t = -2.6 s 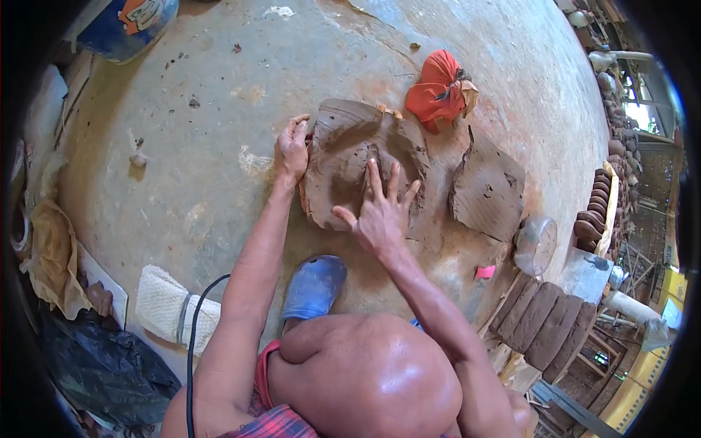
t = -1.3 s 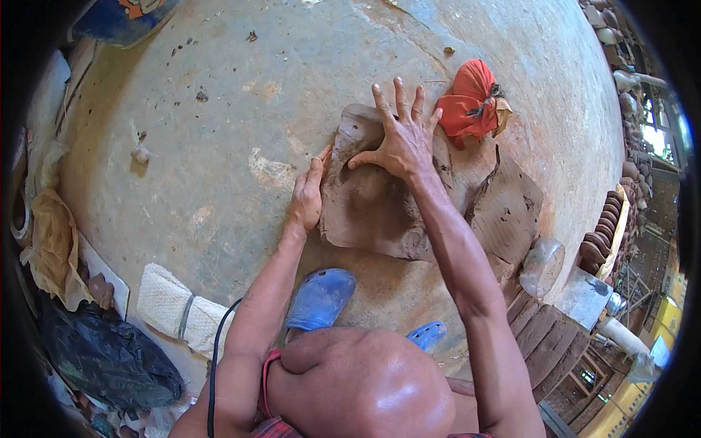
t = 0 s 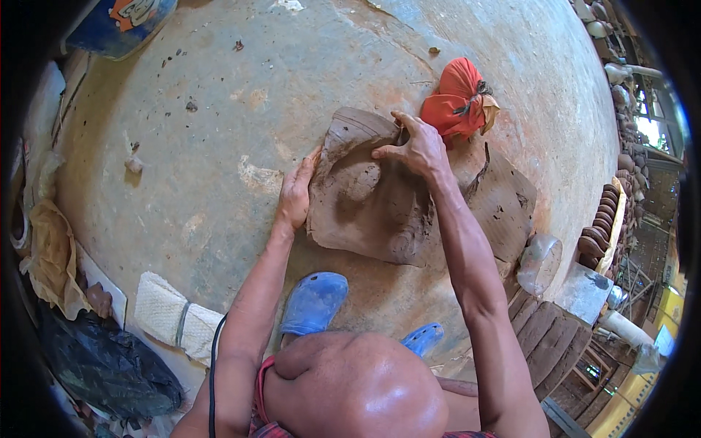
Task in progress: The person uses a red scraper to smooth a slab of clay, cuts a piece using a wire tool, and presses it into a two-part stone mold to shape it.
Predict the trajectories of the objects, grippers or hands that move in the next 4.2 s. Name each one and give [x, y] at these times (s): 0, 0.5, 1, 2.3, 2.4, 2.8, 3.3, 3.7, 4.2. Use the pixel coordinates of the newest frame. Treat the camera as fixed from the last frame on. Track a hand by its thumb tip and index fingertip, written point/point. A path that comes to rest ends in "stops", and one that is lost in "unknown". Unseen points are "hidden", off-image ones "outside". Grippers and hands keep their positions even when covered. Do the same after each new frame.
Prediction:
stone mold lined with clay slab: [370, 188] [368, 192] [371, 199] [364, 195] [361, 197] [361, 196] [361, 193] [355, 191] [352, 191]
left hand: [306, 157]/[324, 149] [305, 151]/[323, 144] [339, 157]/[327, 148] [317, 160]/[283, 152] [318, 162]/[286, 154] [317, 166]/[290, 160] [314, 173]/[291, 171] [318, 182]/[296, 174] [313, 188]/[291, 177]
right hand: [371, 158]/[393, 115] [386, 161]/[398, 127] [405, 175]/[424, 157] [396, 170]/[413, 155] [395, 170]/[412, 155] [396, 169]/[412, 156] [397, 169]/[413, 155] [394, 169]/[410, 151] [393, 162]/[407, 147]

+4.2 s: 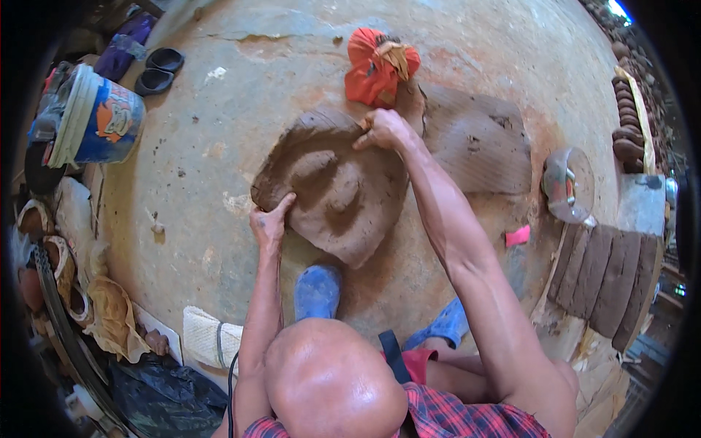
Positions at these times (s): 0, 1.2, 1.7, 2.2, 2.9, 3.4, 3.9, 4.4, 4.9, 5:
red scraper: [517, 235] [508, 238] [363, 165] [361, 171] [353, 216] [340, 162] [323, 189] [301, 194] [365, 135] [366, 138]
small lump of clay: hidden [357, 191] [357, 191] [355, 198] [339, 214] [297, 201] [308, 196] [246, 195] [317, 110] [329, 120]
left hand: [294, 196]/[279, 194] [262, 194]/[253, 176] [357, 224]/[346, 201] [357, 220]/[345, 203] [348, 223]/[338, 191] [305, 207]/[299, 187] [313, 197]/[302, 187] [258, 207]/[256, 171] [323, 116]/[329, 103] [330, 131]/[343, 116]
right hand: [357, 146]/[370, 128] [517, 251]/[516, 249] [388, 175]/[378, 163] [379, 180]/[375, 170] [371, 222]/[366, 217] [358, 171]/[355, 159] [339, 192]/[333, 182] [319, 208]/[321, 203] [370, 139]/[370, 138] [368, 142]/[370, 138]

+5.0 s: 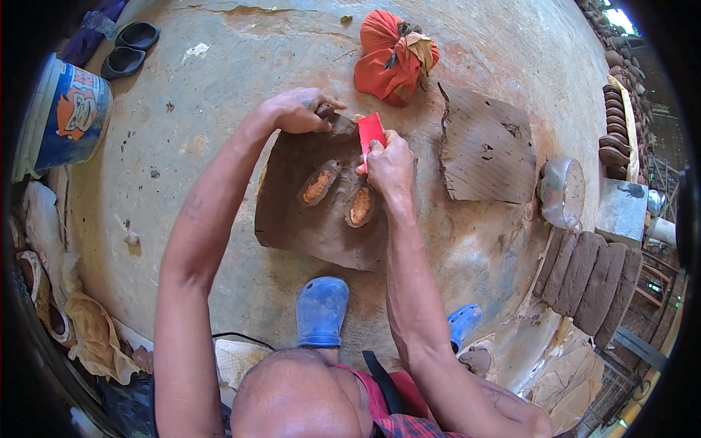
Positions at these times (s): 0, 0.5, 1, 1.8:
red scraper: [371, 136] [343, 158] [298, 169] [290, 174]
strip of clay trimming: [334, 125] [324, 126] [305, 121] [208, 205]
left hand: [328, 124]/[342, 106] [326, 130]/[340, 114] [317, 119]/[331, 100] [202, 219]/[194, 202]
right hand: [373, 139]/[372, 134] [343, 154]/[339, 158] [303, 176]/[302, 181] [299, 182]/[300, 186]

